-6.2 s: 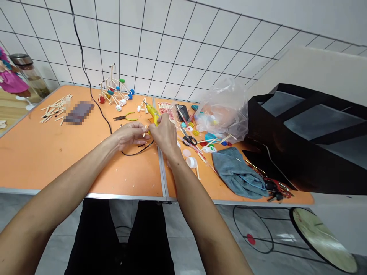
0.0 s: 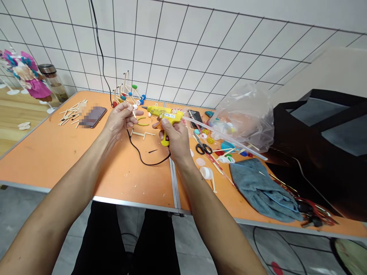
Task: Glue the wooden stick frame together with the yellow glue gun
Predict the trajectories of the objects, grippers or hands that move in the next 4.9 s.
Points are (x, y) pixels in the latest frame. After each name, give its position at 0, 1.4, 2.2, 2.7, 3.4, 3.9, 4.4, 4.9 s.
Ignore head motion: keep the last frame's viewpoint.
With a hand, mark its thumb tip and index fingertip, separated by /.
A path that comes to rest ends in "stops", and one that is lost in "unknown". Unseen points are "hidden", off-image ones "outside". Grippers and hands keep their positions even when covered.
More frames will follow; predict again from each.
left hand: (137, 105)/(129, 108) (143, 110)/(138, 110) (142, 112)/(140, 111) stops
right hand: (161, 112)/(155, 121) (158, 114)/(153, 122) (159, 114)/(156, 127) (159, 113)/(158, 128) stops

